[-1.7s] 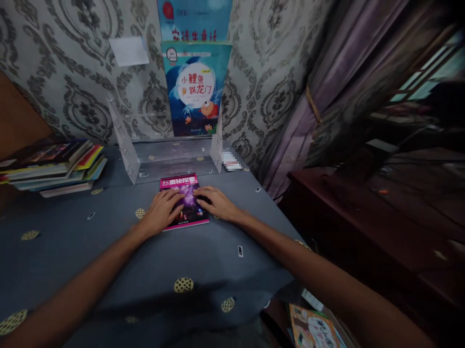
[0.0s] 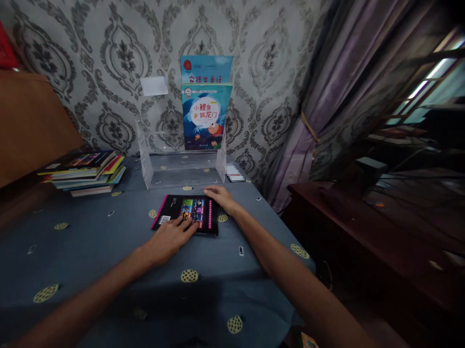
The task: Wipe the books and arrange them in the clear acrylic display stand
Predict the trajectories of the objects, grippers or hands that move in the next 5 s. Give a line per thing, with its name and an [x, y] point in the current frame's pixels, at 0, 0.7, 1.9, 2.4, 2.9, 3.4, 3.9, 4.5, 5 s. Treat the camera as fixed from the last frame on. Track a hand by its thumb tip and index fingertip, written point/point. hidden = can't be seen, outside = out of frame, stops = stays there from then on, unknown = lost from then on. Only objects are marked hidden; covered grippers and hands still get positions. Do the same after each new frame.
magenta and purple book: [187, 214] [187, 215] [187, 215] [187, 211] [190, 207] stops
left hand: [180, 234]/[199, 224] [167, 206]/[176, 200] [186, 236]/[188, 221] [187, 224]/[184, 219] [185, 212]/[183, 204] [182, 204]/[184, 204] [182, 205]/[181, 210] stops
right hand: [203, 190]/[201, 191] [197, 204]/[192, 199] [203, 214]/[204, 203] [207, 207]/[205, 205] [207, 210]/[209, 202] [212, 214]/[206, 204] stops

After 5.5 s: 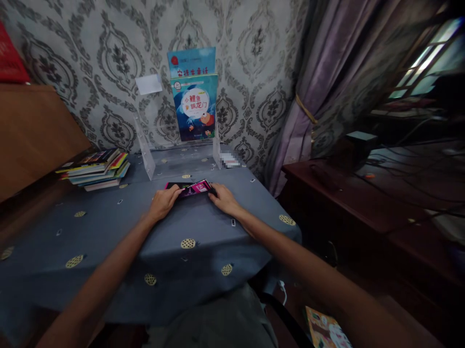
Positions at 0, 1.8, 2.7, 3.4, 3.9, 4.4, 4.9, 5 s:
magenta and purple book: [190, 189] [188, 170] [192, 158] [196, 107] [201, 117] [203, 125] [204, 131] [203, 130]
left hand: [180, 190]/[180, 196] [167, 160]/[180, 165] [176, 156]/[175, 166] [174, 113]/[178, 121] [183, 119]/[185, 127] [188, 125]/[190, 132] [188, 131]/[189, 133] [188, 131]/[188, 133]
right hand: [209, 194]/[205, 187] [201, 164]/[203, 172] [206, 157]/[212, 168] [215, 101]/[209, 102] [216, 110]/[211, 112] [217, 118]/[213, 119] [219, 125]/[216, 123] [219, 125]/[217, 125]

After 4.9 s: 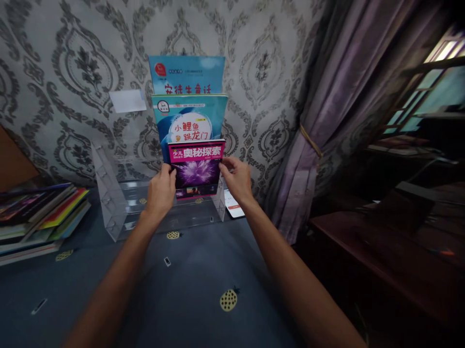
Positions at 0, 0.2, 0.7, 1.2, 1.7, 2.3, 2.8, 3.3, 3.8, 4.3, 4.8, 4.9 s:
right hand: [220, 164]/[215, 160] [219, 164]/[215, 162] [220, 163]/[216, 166] [218, 163]/[216, 168] [221, 163]/[218, 167] [230, 151]/[223, 159] [218, 159]/[215, 160] [218, 166]/[216, 162] [221, 166]/[221, 162] [212, 170]/[207, 165] stops

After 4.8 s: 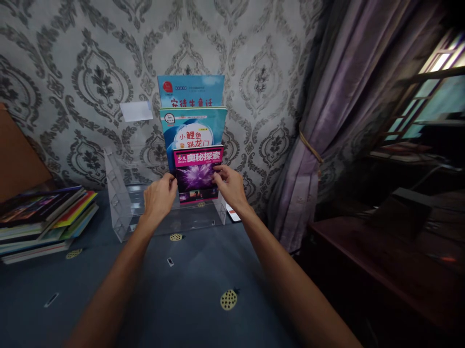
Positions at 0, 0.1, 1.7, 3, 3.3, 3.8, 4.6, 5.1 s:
dark blue book with black back cover: [35, 207] [35, 207] [35, 207] [35, 235] [41, 285] [90, 291] [174, 296] [179, 306]
left hand: [175, 180]/[174, 180] [175, 180]/[173, 179] [110, 279]/[109, 251] [4, 297]/[32, 261] outside/[33, 323] [83, 339]/[92, 304] [142, 284]/[144, 278] [148, 278]/[152, 271]
right hand: [215, 174]/[210, 169] [215, 174]/[210, 169] [150, 278]/[146, 285] [149, 299]/[149, 298] [151, 295]/[150, 294] [152, 296]/[148, 294] [144, 322]/[138, 300] [193, 286]/[185, 266]

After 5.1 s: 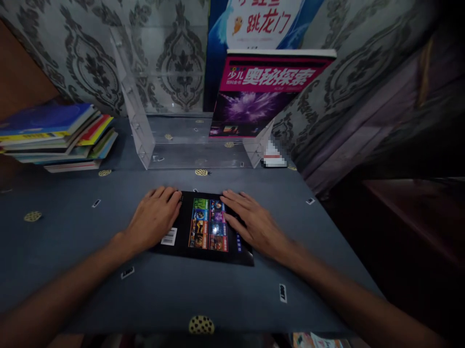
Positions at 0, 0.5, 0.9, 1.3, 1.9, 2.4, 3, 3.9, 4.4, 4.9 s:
dark blue book with black back cover: [202, 225] [210, 227] [216, 231] [227, 232] [221, 234] [241, 225] [256, 243] [236, 241] [235, 240] [239, 241]
left hand: [179, 202]/[181, 198] [174, 212]/[197, 202] [181, 209]/[185, 198] [205, 243]/[206, 214] [207, 264]/[216, 233] [187, 230]/[204, 228] [203, 191]/[196, 202] [197, 201]/[202, 200] [198, 202]/[203, 200] [230, 233]/[250, 230]
right hand: [223, 215]/[214, 198] [225, 216]/[217, 199] [225, 217]/[218, 199] [225, 216]/[218, 199] [226, 215]/[222, 205] [256, 186]/[240, 214] [254, 198]/[243, 204] [204, 225]/[197, 203] [239, 194]/[229, 193] [242, 190]/[232, 192]

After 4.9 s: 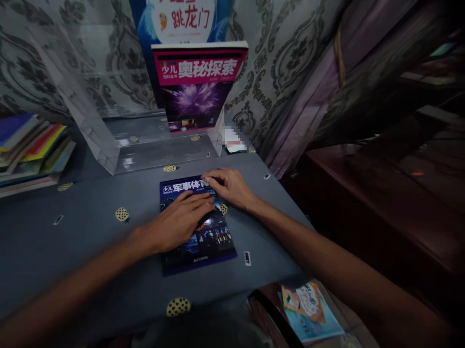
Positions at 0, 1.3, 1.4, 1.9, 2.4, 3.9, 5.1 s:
dark blue book with black back cover: [193, 220] [183, 202] [185, 201] [185, 199] [181, 202] [183, 200] [169, 207]
left hand: [199, 218]/[216, 211] [169, 198]/[179, 197] [151, 180]/[159, 177] [155, 180]/[161, 178] [156, 180]/[161, 179] [159, 183]/[161, 173] [150, 180]/[150, 173]
right hand: [205, 178]/[199, 182] [168, 196]/[159, 189] [160, 203]/[152, 194] [158, 236]/[150, 223] [201, 219]/[188, 205] [188, 172]/[192, 158] [192, 194]/[185, 188]

